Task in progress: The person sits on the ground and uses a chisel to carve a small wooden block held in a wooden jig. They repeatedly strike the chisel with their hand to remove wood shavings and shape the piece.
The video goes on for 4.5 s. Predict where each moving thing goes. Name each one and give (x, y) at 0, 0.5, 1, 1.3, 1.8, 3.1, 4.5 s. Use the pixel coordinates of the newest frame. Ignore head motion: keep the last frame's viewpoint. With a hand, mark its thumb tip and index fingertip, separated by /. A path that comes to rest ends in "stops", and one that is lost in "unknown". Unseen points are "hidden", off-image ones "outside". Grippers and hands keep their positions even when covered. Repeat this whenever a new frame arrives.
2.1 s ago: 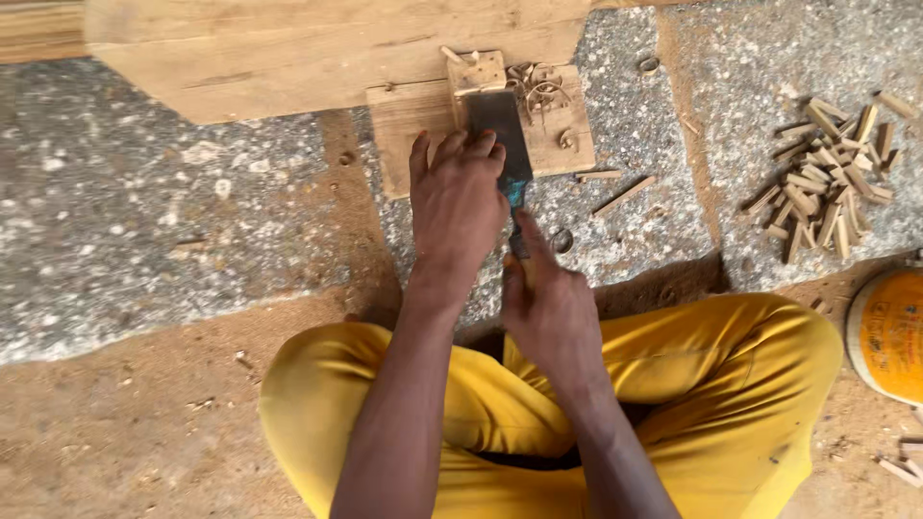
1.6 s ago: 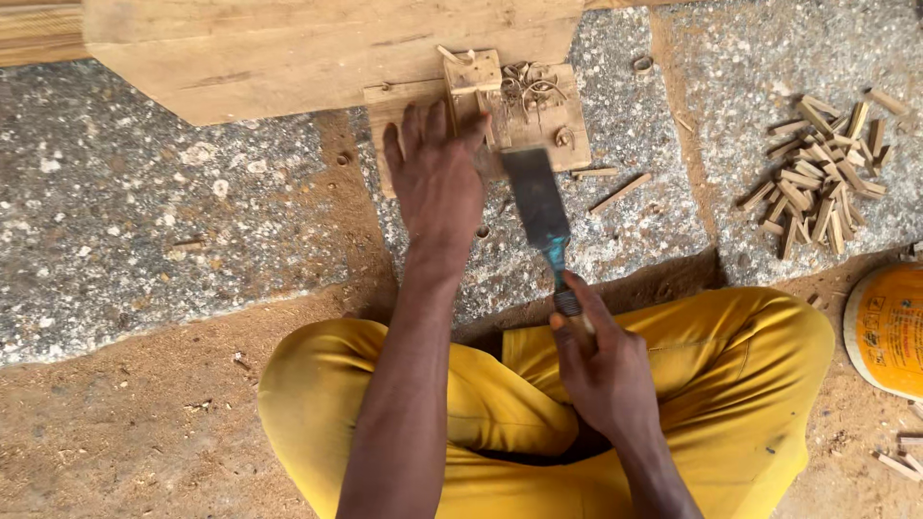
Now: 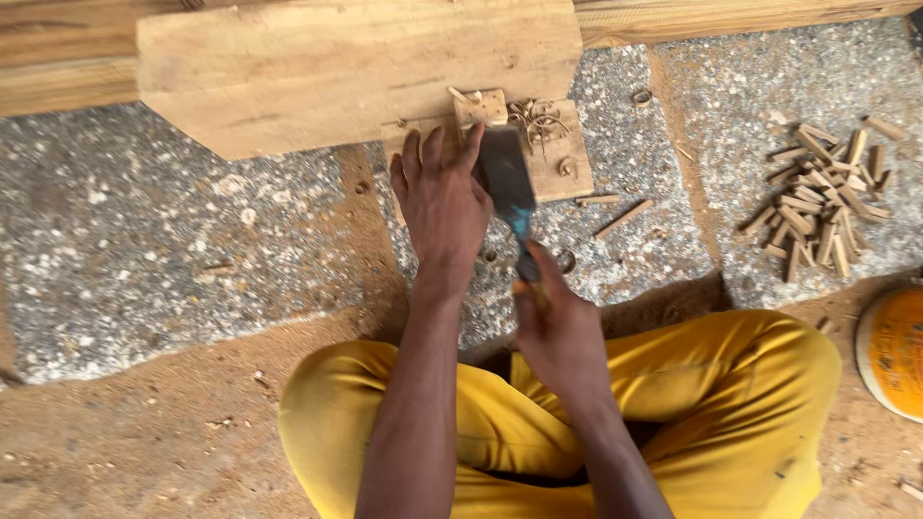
wide chisel with wooden handle: (519, 223) (578, 266) (568, 274) (563, 272) (607, 282) (853, 345) (813, 346)
small wooden peg: (490, 145) (497, 161) (483, 163) (483, 163) (484, 176) (590, 203) (590, 203)
left hand: (467, 185)/(480, 130) (488, 164)/(506, 149) (485, 155)/(470, 126) (492, 156)/(477, 128) (502, 162)/(480, 145) (565, 214)/(550, 189) (488, 169)/(457, 141)
right hand: (519, 290)/(526, 242) (572, 331)/(587, 294) (565, 333)/(576, 294) (556, 331)/(568, 292) (615, 344)/(618, 299) (831, 389)/(830, 368) (803, 372)/(765, 395)

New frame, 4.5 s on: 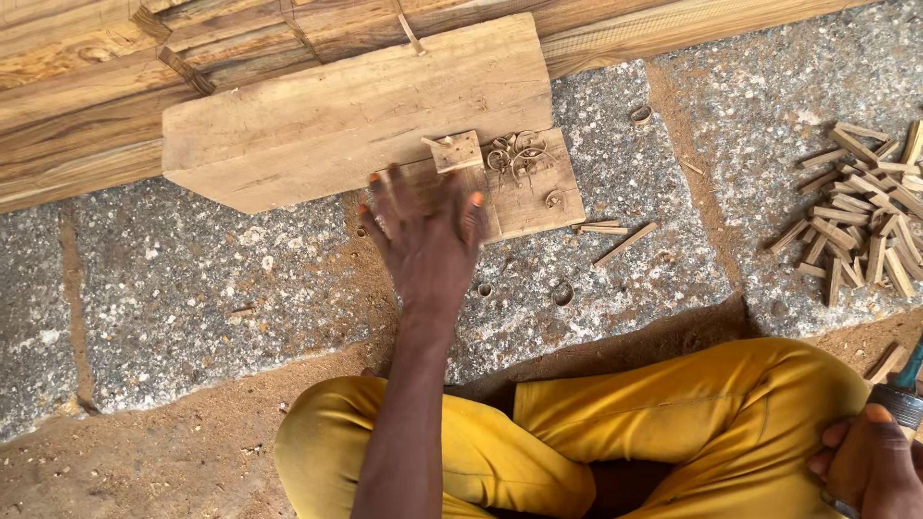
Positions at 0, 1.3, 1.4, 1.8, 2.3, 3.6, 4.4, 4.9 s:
wide chisel with wooden handle: (903, 386) (913, 361) (910, 361) (910, 366) (914, 370) outside outside outside
small wooden peg: hidden hidden hidden hidden hidden hidden (824, 185) (652, 189)
left hand: (475, 204)/(450, 178) (437, 217)/(436, 169) (433, 236)/(426, 218) (441, 237)/(442, 176) (404, 246)/(426, 231) (768, 310)/(759, 317) (792, 195)/(794, 179) (513, 242)/(516, 219)
right hand: (887, 418)/(838, 442) (882, 407)/(877, 397) (880, 404)/(877, 392) (880, 409)/(879, 388) (883, 412)/(883, 388) (911, 437)/(899, 403) (922, 441)/(908, 405) (917, 443)/(913, 425)

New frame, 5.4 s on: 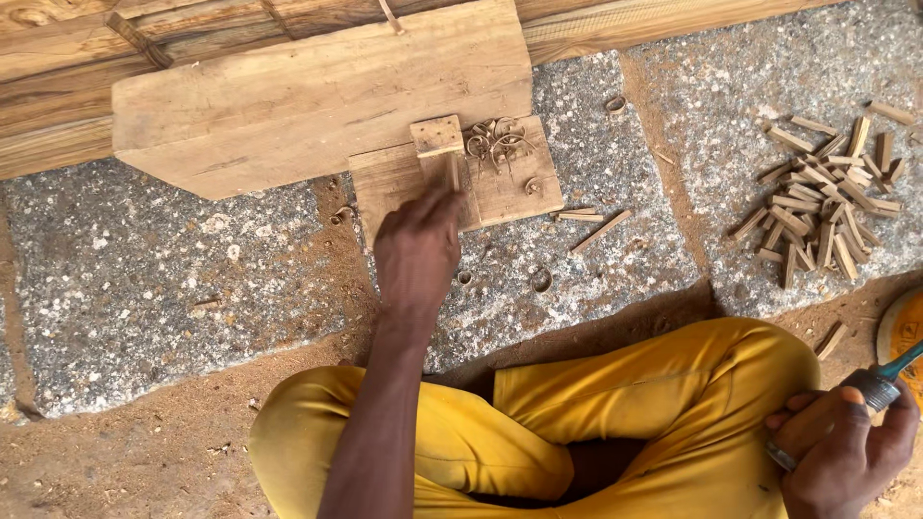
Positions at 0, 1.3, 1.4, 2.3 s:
wide chisel with wooden handle: (887, 375) (837, 356) (727, 336) (535, 324)
left hand: (448, 205)/(456, 194) (435, 214)/(444, 180) stops
right hand: (852, 398)/(868, 376) (769, 395)/(824, 362) (684, 398)/(722, 360) (527, 391)/(555, 343)

